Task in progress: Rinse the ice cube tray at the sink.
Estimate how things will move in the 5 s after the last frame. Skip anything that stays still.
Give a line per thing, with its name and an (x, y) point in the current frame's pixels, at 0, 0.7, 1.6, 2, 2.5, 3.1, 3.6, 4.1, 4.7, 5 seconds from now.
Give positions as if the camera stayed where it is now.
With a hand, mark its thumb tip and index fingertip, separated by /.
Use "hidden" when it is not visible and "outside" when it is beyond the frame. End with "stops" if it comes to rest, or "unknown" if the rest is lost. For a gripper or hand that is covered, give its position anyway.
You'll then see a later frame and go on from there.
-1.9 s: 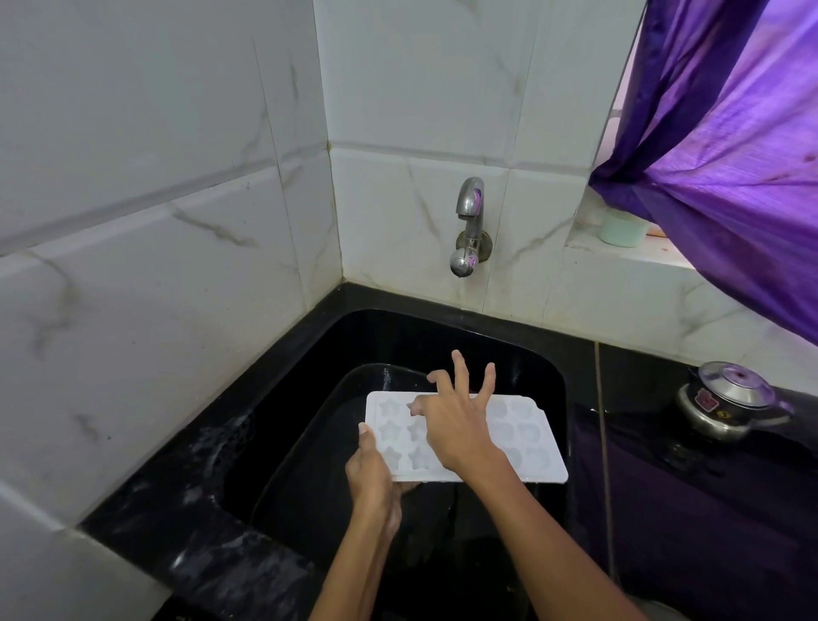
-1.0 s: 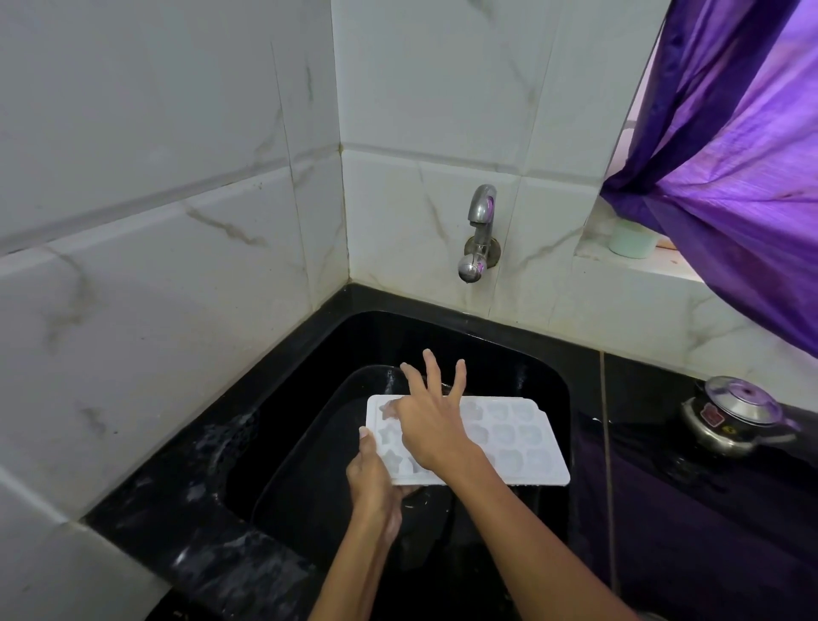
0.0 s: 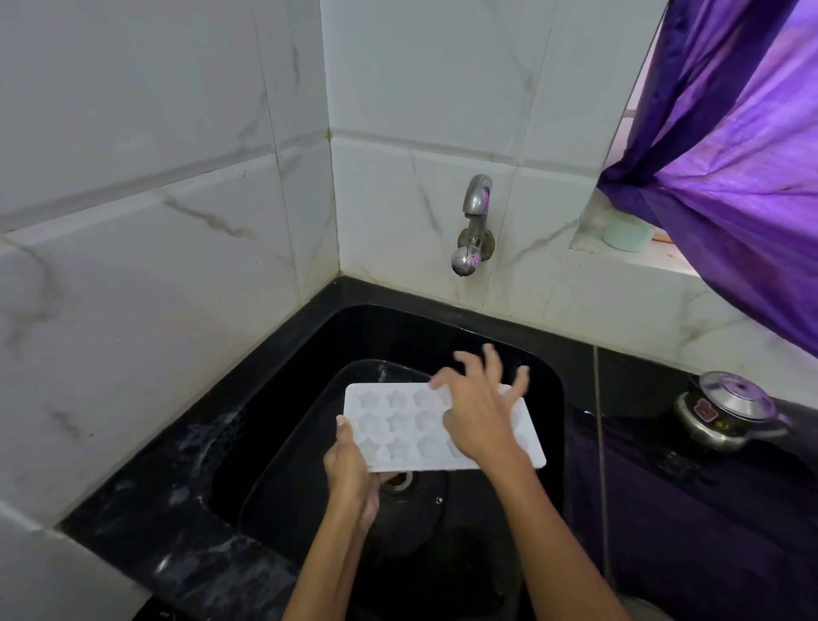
white ice cube tray: (441, 426) (429, 433) (462, 444) (467, 440) (468, 446) (466, 444) (463, 445) (466, 455) (470, 463) (475, 463)
left hand: (345, 413)/(379, 419) (335, 419)/(367, 426) (361, 437)/(396, 441) (370, 438)/(404, 439) (369, 445)/(403, 445) (368, 443)/(403, 443) (365, 449)/(400, 450) (363, 462)/(399, 460) (365, 473)/(402, 469) (370, 469)/(408, 466)
right hand: (463, 409)/(436, 377) (516, 439)/(487, 421) (546, 448)/(511, 438) (551, 441)/(518, 438) (556, 449)/(522, 446) (541, 439)/(513, 425) (544, 446)/(501, 425) (534, 456)/(494, 448) (548, 464)/(493, 434) (543, 462)/(498, 442)

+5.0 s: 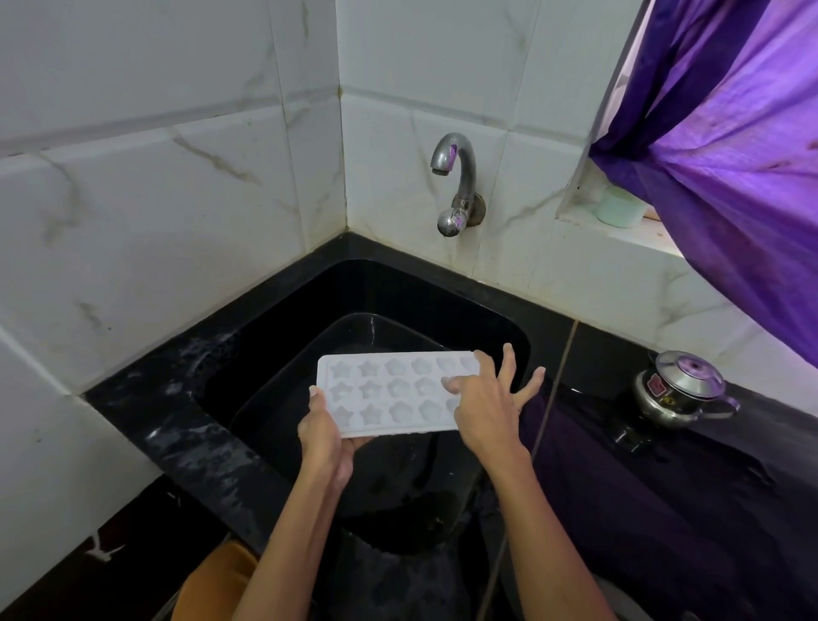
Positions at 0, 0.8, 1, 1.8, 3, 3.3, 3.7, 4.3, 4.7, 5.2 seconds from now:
white ice cube tray: (413, 393) (409, 398) (409, 399) (409, 402) (420, 405) stops
left hand: (319, 383)/(353, 386) (316, 388)/(351, 391) (316, 386)/(350, 390) (315, 390)/(351, 393) (322, 391)/(357, 393) (323, 394)/(359, 395) (321, 395)/(358, 398) (320, 398)/(361, 399) (321, 400)/(361, 401) (317, 402)/(354, 402)
right hand: (476, 403)/(441, 382) (444, 408)/(412, 393) (442, 408)/(412, 396) (441, 410)/(415, 395) (433, 412)/(396, 395) (430, 414)/(401, 397) (407, 415)/(367, 394) (397, 417)/(374, 402) (362, 413)/(340, 397) (349, 409)/(339, 401)

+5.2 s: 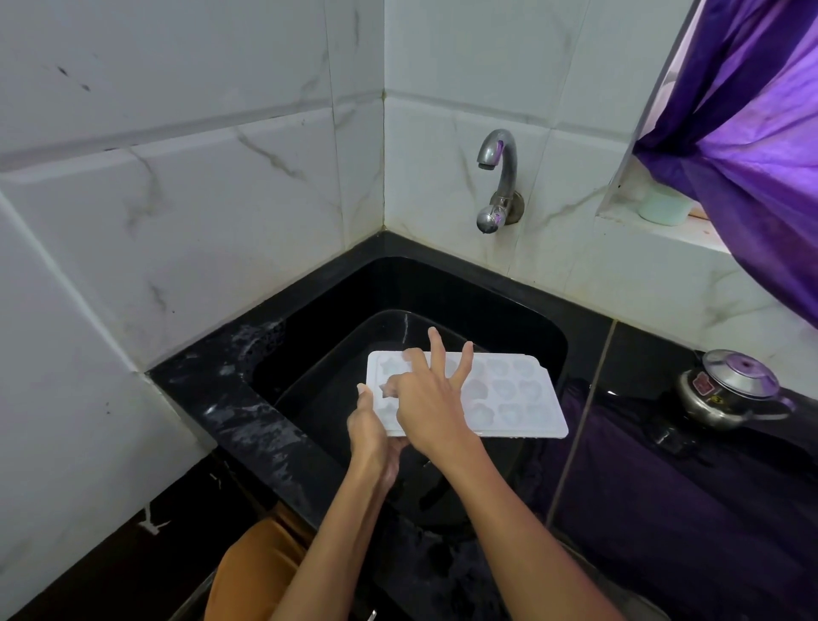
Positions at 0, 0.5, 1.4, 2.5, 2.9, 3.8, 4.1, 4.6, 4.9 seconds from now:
white ice cube tray: (465, 394) (431, 379) (425, 378) (427, 380) (428, 379) (430, 379) (431, 380) stops
left hand: (363, 385)/(397, 386) (335, 366)/(369, 368) (328, 368)/(361, 368) (330, 371)/(364, 372) (332, 372)/(365, 374) (332, 370)/(367, 371) (335, 372)/(369, 374) (339, 376)/(372, 377) (339, 378)/(372, 378)
right hand: (394, 391)/(383, 385) (531, 383)/(492, 367) (522, 401)/(496, 398) (499, 413)/(473, 413) (496, 408)/(472, 401) (501, 406)/(476, 378) (479, 416)/(444, 398) (478, 425)/(453, 407) (478, 425)/(452, 408)

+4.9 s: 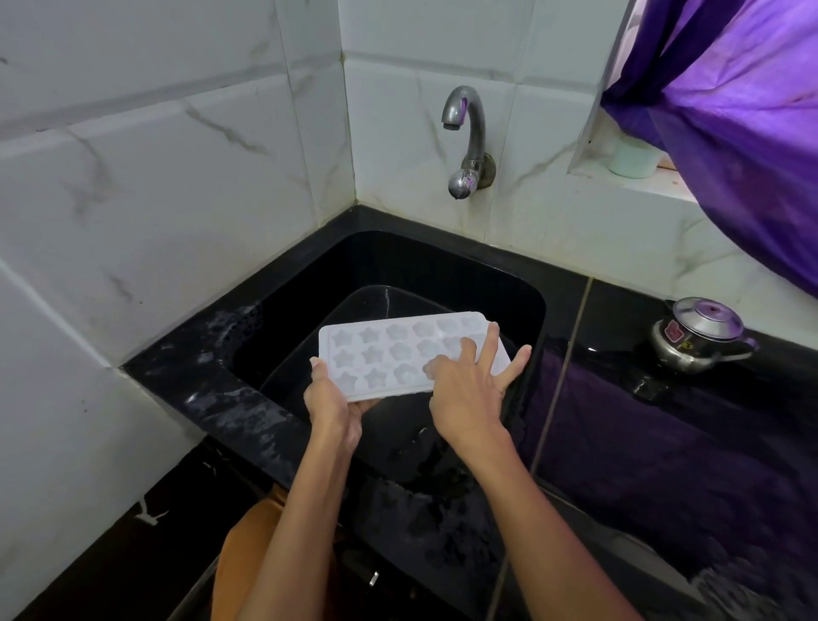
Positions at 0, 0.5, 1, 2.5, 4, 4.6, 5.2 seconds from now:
white ice cube tray: (413, 355) (416, 354) (419, 356) (433, 352) (437, 354) (422, 357) (454, 339)
left hand: (318, 354)/(353, 352) (320, 353)/(354, 352) (322, 352)/(356, 351) (333, 351)/(371, 352) (337, 352)/(377, 355) (329, 355)/(362, 355) (364, 373)/(378, 392)
right hand: (460, 389)/(433, 375) (453, 377)/(420, 358) (446, 392)/(400, 367) (414, 386)/(383, 367) (383, 386)/(353, 372) (497, 344)/(490, 351) (502, 308)/(501, 291)

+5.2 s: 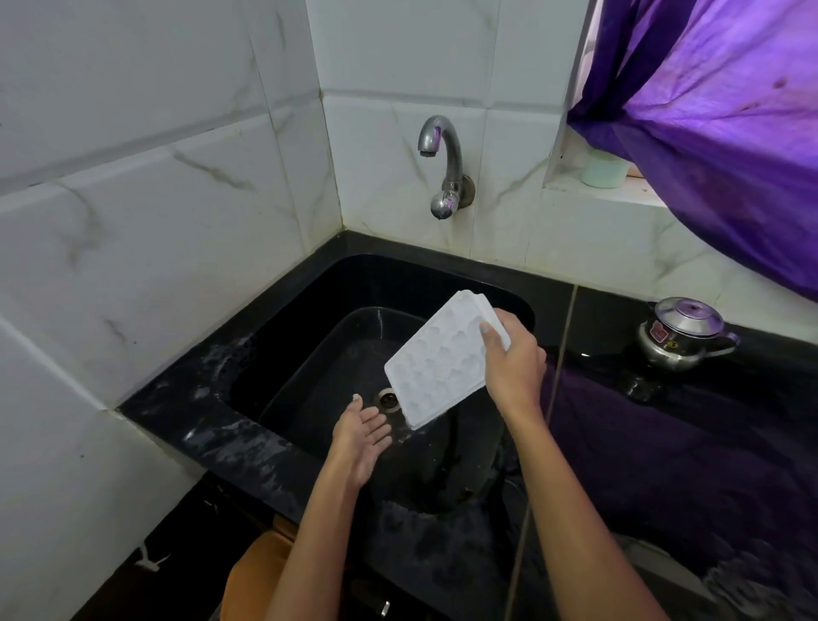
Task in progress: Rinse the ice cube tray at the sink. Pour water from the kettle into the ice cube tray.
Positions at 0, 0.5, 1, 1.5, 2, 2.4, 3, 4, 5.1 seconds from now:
white ice cube tray: (446, 356) (425, 347) (408, 348) (417, 384) (493, 431) (652, 441) (695, 471) stops
small steel kettle: (679, 334) (679, 334) (679, 334) (679, 334) (679, 334) (679, 334) (679, 334) (680, 332) outside
left hand: (360, 396)/(376, 414) (376, 386)/(390, 403) (361, 388)/(380, 403) (357, 397)/(378, 410) (399, 406)/(404, 406) (536, 418)/(540, 403) (594, 454)/(585, 431) (685, 333)/(662, 322) outside
right hand: (490, 322)/(488, 305) (447, 323)/(434, 305) (433, 327)/(427, 308) (451, 390)/(447, 367) (562, 444)/(572, 422) (789, 476)/(795, 475) (807, 511)/(810, 508) (713, 314)/(708, 340) outside

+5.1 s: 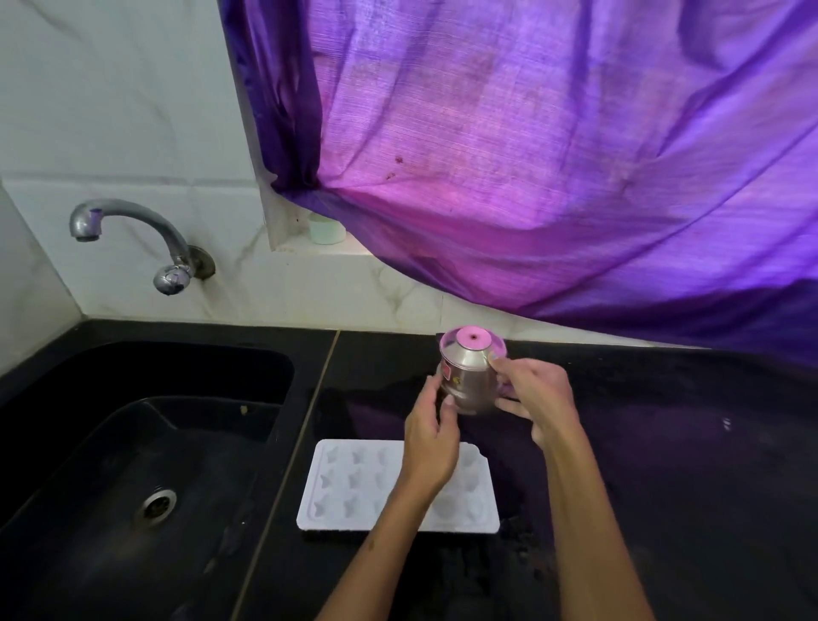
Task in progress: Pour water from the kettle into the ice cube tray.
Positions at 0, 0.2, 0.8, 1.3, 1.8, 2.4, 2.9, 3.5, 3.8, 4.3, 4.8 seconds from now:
small steel kettle: (472, 369) (499, 407) (522, 451) (518, 454) (520, 449) (497, 446) (490, 453) (487, 445) (472, 443) (465, 449) (467, 455)
left hand: (448, 396)/(447, 367) (479, 446)/(472, 408) (518, 502)/(509, 452) (520, 505)/(507, 454) (515, 499)/(499, 448) (483, 495)/(486, 450) (472, 501)/(479, 459) (460, 497)/(456, 445) (451, 495)/(448, 446) (450, 502)/(445, 454) (451, 504)/(453, 462)
right hand: (490, 357)/(491, 374) (516, 400)/(523, 420) (534, 436)/(547, 454) (529, 437)/(544, 461) (534, 429)/(545, 454) (510, 425)/(521, 449) (499, 430)/(512, 454) (509, 435)/(505, 456) (493, 429)/(492, 448) (479, 429)/(481, 451) (483, 434)/(485, 458)

